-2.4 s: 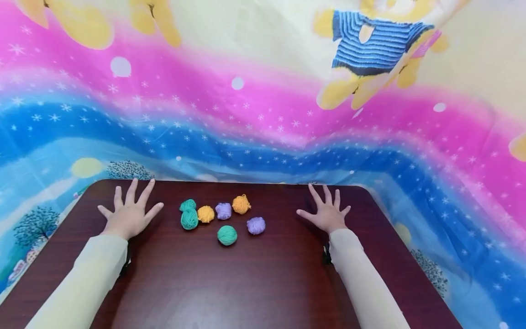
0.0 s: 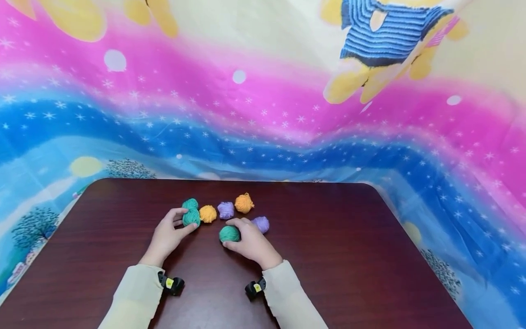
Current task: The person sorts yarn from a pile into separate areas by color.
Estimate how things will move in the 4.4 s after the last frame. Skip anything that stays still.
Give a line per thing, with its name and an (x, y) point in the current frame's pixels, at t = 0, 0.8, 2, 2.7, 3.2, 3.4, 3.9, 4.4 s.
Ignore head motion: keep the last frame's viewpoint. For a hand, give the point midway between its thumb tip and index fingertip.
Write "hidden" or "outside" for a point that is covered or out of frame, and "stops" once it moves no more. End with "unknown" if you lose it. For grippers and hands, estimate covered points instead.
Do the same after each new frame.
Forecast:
twisted green yarn skein: (191, 213) (193, 213) (190, 213) (191, 214) (183, 207) (175, 203) (154, 200) (140, 213)
round green yarn ball: (229, 235) (229, 235) (228, 232) (227, 233) (224, 228) (218, 227) (199, 220) (172, 221)
left hand: (193, 217) (189, 220) (185, 216) (186, 220) (176, 212) (169, 207) (148, 205) (133, 216)
right hand: (226, 233) (226, 233) (225, 231) (225, 231) (221, 227) (216, 225) (197, 219) (172, 221)

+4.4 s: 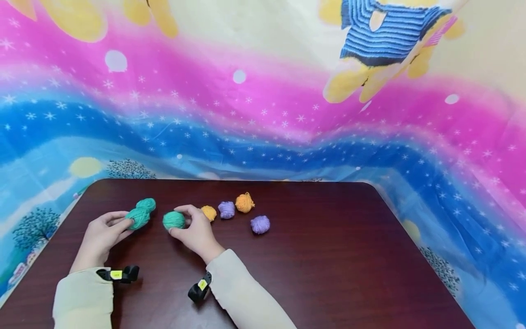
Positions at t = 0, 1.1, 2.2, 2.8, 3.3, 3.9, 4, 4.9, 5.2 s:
twisted green yarn skein: (141, 213) (132, 224) (128, 224) stops
round green yarn ball: (173, 221) (153, 224) (149, 223) stops
left hand: (134, 216) (121, 229) (139, 201) (192, 213) (199, 205) (205, 208) (206, 209) (210, 210) (210, 211)
right hand: (173, 221) (153, 223) (166, 217) (222, 199) (254, 191) (249, 194) (248, 195) stops

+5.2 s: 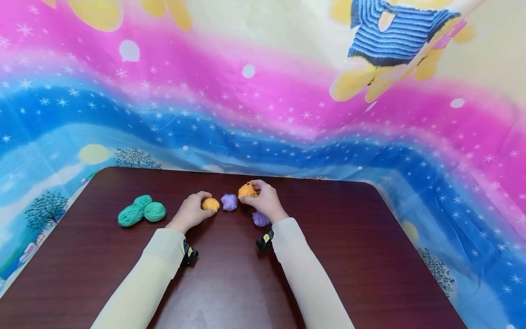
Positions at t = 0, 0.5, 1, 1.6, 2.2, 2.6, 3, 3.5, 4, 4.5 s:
smaller orange yarn ball: (210, 205) (209, 207) (203, 215) (204, 234) (196, 244) (196, 248) (195, 250) stops
larger orange yarn ball: (247, 193) (248, 197) (243, 215) (235, 233) (226, 244) (220, 247) (217, 249) (216, 248) (220, 248) (220, 248)
left hand: (214, 203) (212, 206) (208, 216) (208, 235) (201, 246) (200, 250) (198, 252) (199, 251) (199, 238) (201, 223)
right hand: (247, 190) (249, 194) (243, 213) (234, 232) (224, 243) (218, 246) (214, 248) (214, 248) (223, 238) (246, 215)

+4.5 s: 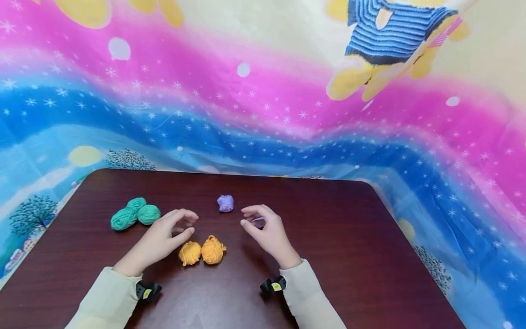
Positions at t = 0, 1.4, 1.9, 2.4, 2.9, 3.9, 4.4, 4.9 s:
left hand: (197, 226) (229, 199) (229, 203) (230, 206) (231, 206) (231, 209) (232, 203) (238, 207)
right hand: (243, 217) (261, 217) (260, 218) (259, 219) (258, 220) (257, 219) (262, 214) (262, 214)

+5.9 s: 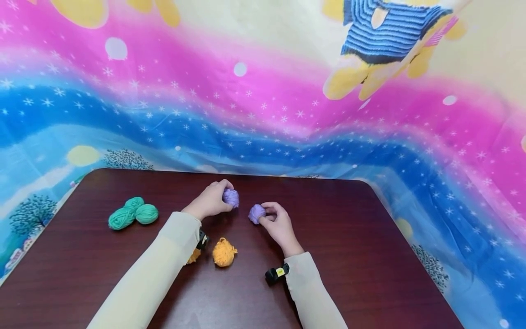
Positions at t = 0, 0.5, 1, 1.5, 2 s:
purple yarn ball: (256, 214) (257, 213) (263, 204) (262, 197) (255, 197)
right hand: (262, 213) (258, 215) (265, 204) (265, 197) (259, 198)

